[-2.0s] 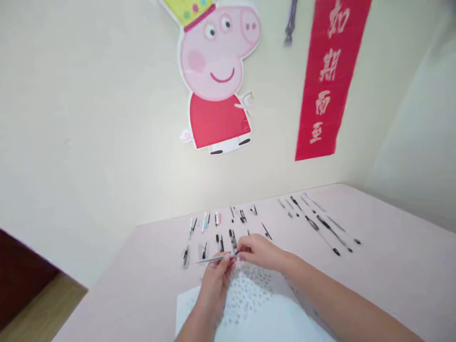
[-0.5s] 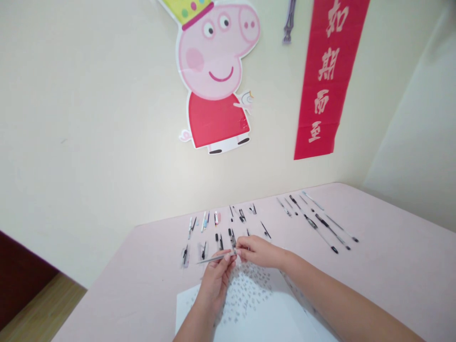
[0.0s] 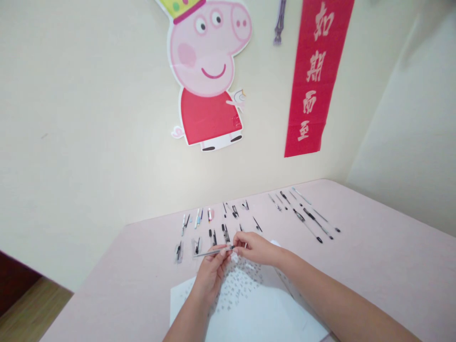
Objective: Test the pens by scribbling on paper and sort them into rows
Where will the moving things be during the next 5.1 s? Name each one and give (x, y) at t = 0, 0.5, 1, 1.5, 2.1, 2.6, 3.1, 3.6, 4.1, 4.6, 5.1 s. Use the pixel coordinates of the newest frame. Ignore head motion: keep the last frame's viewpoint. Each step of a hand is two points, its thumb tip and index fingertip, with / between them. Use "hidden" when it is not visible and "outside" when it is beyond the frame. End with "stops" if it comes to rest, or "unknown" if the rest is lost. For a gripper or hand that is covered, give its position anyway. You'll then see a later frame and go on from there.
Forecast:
clear pen with black end: (213, 252) (220, 254) (220, 255) (221, 256) (220, 255) (222, 256) (222, 256) (222, 256) (220, 255) (229, 256) (246, 273)
left hand: (227, 250)/(225, 246) (232, 255)/(231, 251) (234, 257)/(233, 252) (235, 258)/(233, 252) (235, 258)/(234, 252) (236, 259)/(234, 254) (236, 258)/(234, 253) (236, 259)/(235, 254) (235, 258)/(233, 254) (237, 257)/(239, 263) (253, 278)/(253, 289)
right hand: (235, 250)/(235, 250) (240, 256)/(241, 257) (242, 254)/(247, 267) (242, 257)/(245, 264) (243, 257)/(245, 262) (243, 261)/(244, 261) (241, 261)/(245, 263) (241, 258)/(249, 270) (238, 254)/(244, 269) (243, 250)/(237, 250) (242, 258)/(231, 249)

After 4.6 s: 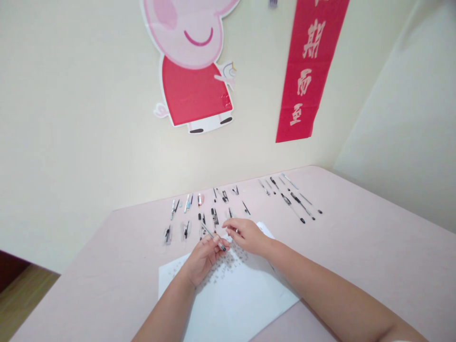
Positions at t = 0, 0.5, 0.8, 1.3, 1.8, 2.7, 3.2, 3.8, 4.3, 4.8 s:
clear pen with black end: (213, 237) (230, 251) (254, 228) (256, 249) (253, 254) (253, 254) (253, 254) (253, 253) (254, 253) (258, 244)
left hand: (221, 237)/(224, 242) (235, 255)/(235, 265) (233, 250)/(236, 256) (223, 260)/(239, 259) stops
right hand: (228, 231)/(222, 231) (227, 238)/(217, 231) (240, 228)/(235, 233) (241, 265)/(241, 263) (243, 267)/(240, 269) (246, 268)/(241, 272) (246, 267)/(243, 272) (247, 266)/(244, 270) (248, 266)/(244, 269) (245, 258)/(244, 261)

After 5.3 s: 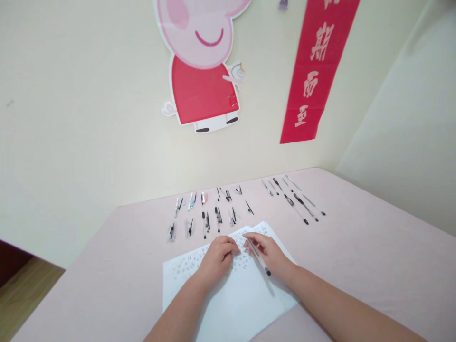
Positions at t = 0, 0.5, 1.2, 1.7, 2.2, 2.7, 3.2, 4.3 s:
clear pen with black end: (259, 256) (248, 261) (234, 261) (227, 245) (227, 242) (227, 239) hidden (230, 234)
left hand: (228, 256)/(242, 255) (235, 244)/(237, 244) (242, 253)/(236, 241) (232, 239)/(230, 232) stops
right hand: (248, 248)/(242, 239) (249, 248)/(239, 234) (245, 254)/(236, 234) (261, 216)/(255, 206) (256, 199)/(249, 193) (247, 197)/(244, 193) (258, 198)/(254, 197) (245, 222)/(244, 218)

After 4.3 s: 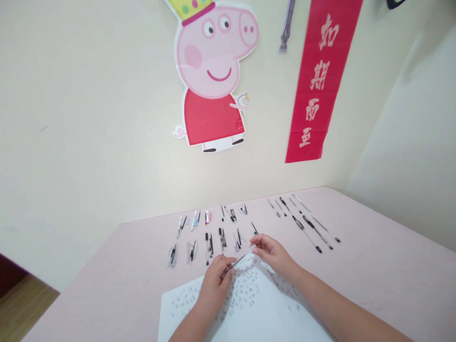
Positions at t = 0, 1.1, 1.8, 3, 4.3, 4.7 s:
clear pen with black end: (236, 262) (238, 262) (237, 263) (227, 260) (293, 232) (298, 232)
left hand: (232, 269)/(238, 263) (232, 269)/(239, 262) (233, 268)/(240, 263) (233, 262)/(230, 264) (242, 274)/(240, 278) (242, 275)/(240, 279)
right hand: (252, 250)/(251, 243) (248, 256)/(252, 254) (249, 255)/(251, 254) (242, 279)/(239, 276) (301, 237)/(298, 237) (306, 236)/(301, 236)

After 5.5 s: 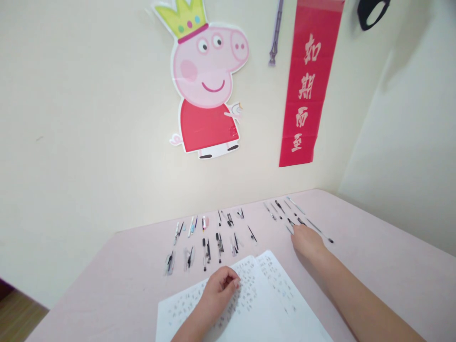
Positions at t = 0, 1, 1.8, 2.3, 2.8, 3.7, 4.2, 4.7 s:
clear pen with black end: (291, 233) (297, 240) stops
clear pen barrel: hidden hidden hidden (256, 252) (246, 259) (220, 266) (218, 263) (210, 259)
black ink refill: (252, 234) (252, 234) (252, 234) (252, 234) (252, 234) (252, 234) (268, 230) (268, 228)
left hand: (241, 279)/(238, 285) (240, 283)/(238, 288) (235, 270)/(236, 275) (239, 274)/(239, 278) (240, 275)/(239, 279) (230, 264)/(231, 266) (227, 263)/(226, 263) (222, 259)/(219, 261)
right hand: (297, 234)/(295, 236) (254, 251)/(258, 253) (259, 247)/(259, 252) (257, 249)/(260, 252) (252, 254)/(253, 258) (262, 243)/(262, 246) (275, 239)/(277, 240) (277, 240)/(277, 244)

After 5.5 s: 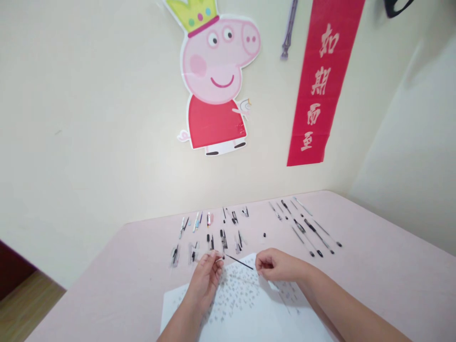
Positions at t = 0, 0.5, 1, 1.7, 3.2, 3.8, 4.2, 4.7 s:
clear pen barrel: (207, 253) (210, 252) (226, 263) (225, 265) (225, 265) (224, 266) stops
black ink refill: (239, 262) (240, 263) (230, 264) (227, 266) (227, 266) (226, 266) (226, 266) (223, 264)
left hand: (218, 251)/(216, 255) (224, 255)/(223, 258) (232, 264)/(231, 261) (237, 273)/(237, 268) (237, 270)/(236, 271) (238, 270)/(235, 273) (236, 269)/(234, 269) (234, 266)/(231, 264)
right hand: (268, 276)/(263, 276) (264, 273)/(262, 273) (250, 274)/(247, 268) (244, 279)/(240, 267) (243, 279)/(240, 267) (242, 282)/(238, 269) (242, 276)/(239, 268) (257, 248)/(253, 247)

